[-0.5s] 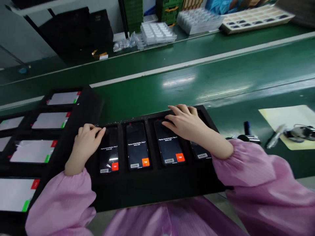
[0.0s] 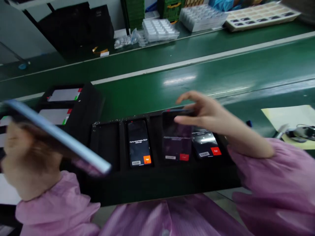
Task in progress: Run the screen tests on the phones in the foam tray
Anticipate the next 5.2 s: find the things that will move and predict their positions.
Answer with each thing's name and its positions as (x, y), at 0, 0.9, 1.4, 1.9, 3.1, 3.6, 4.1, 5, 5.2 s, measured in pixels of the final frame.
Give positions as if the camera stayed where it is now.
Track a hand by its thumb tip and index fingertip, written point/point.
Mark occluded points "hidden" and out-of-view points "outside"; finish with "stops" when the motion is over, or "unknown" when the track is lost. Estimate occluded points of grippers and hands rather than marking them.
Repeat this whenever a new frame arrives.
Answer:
black smartphone: (139, 142) (139, 142) (137, 140) (134, 138) (140, 144) stops
black smartphone: (177, 136) (171, 140) stops
black smartphone: (205, 139) (203, 135) (227, 127) (220, 129) (203, 135) stops
right hand: (177, 110)/(178, 100) (186, 114)/(187, 114) (224, 101)/(217, 98) (217, 99)/(209, 99) (230, 160)/(215, 151) (229, 167)/(214, 159) (227, 165)/(209, 157) (175, 127)/(173, 123) (162, 132)/(162, 126)

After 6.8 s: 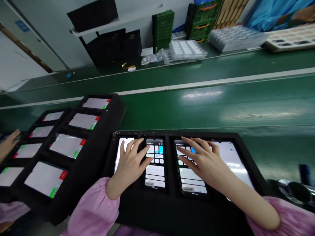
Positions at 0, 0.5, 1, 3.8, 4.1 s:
black foam tray: (172, 168) (172, 168) (173, 168) (240, 109) (240, 109)
clear protective screen film: hidden hidden hidden (227, 197) (221, 177)
left hand: (148, 156)/(148, 147) (148, 155)/(150, 147) (111, 184)/(104, 161) (203, 189)/(213, 197) (202, 170)/(210, 174)
right hand: (182, 154)/(178, 149) (231, 181)/(223, 168) (261, 202)/(269, 175) (230, 155)/(235, 150) (246, 151)/(250, 149)

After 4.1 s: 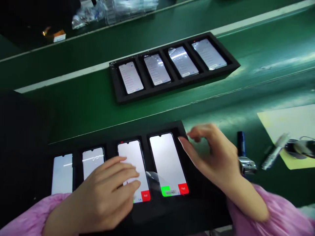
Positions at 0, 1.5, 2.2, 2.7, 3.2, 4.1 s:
clear protective screen film: (155, 182) (131, 171) (124, 155) (127, 144) (130, 177) (124, 167)
clear protective screen film: (94, 164) (94, 164) (94, 164) (94, 164) outside (104, 171)
left hand: (132, 183)/(142, 184) outside (82, 154)/(85, 150) (80, 154)/(86, 154) outside (41, 192)/(38, 178)

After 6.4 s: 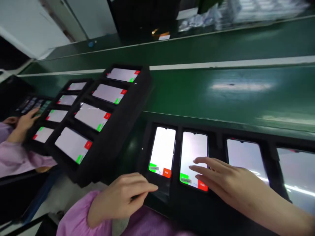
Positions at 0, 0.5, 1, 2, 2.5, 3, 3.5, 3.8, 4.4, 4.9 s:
clear protective screen film: (160, 184) (152, 155) (151, 153) (164, 151) (174, 114) (174, 121) (166, 135) (165, 131) (167, 131) (162, 150)
left hand: (144, 187)/(158, 187) (138, 141)/(144, 140) (140, 135)/(146, 135) (154, 128)/(162, 125) (151, 127)/(159, 127) (135, 143)/(144, 139) (143, 150)/(145, 138) (143, 150)/(146, 140) (140, 167)/(149, 161) (137, 176)/(146, 167)
right hand: (207, 171)/(193, 169) (170, 190)/(170, 186) (173, 183)/(166, 177) (171, 171)/(167, 174) (185, 111)/(188, 111) (184, 121)/(186, 120) (174, 130)/(174, 128) (173, 128)/(173, 127) (179, 133)/(180, 132) (183, 184)/(173, 173)

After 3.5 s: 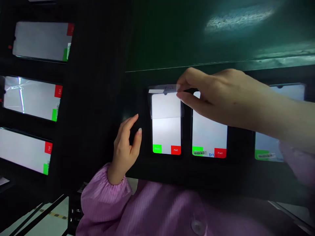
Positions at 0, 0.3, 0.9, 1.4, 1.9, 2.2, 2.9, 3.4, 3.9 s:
clear protective screen film: (166, 102) (164, 97) (168, 97) (152, 109) stops
left hand: (139, 131)/(138, 115) (139, 131)/(140, 117) (139, 153)/(150, 143) (138, 165)/(148, 153) (155, 164)/(167, 156) (175, 160)/(194, 156) (169, 126)/(161, 108) (158, 115)/(152, 98) (184, 138)/(178, 118)
right hand: (180, 92)/(178, 89) (180, 88)/(179, 86) (195, 94)/(195, 93) (210, 173)/(190, 158) (302, 186)/(285, 166) outside outside unknown

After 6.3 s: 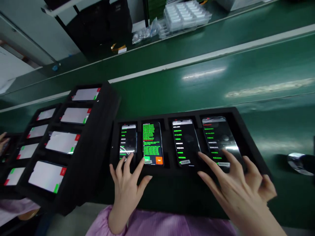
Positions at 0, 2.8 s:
left hand: (143, 173)/(143, 159) (128, 167)/(125, 156)
right hand: (201, 174)/(198, 154) (238, 162)/(227, 157)

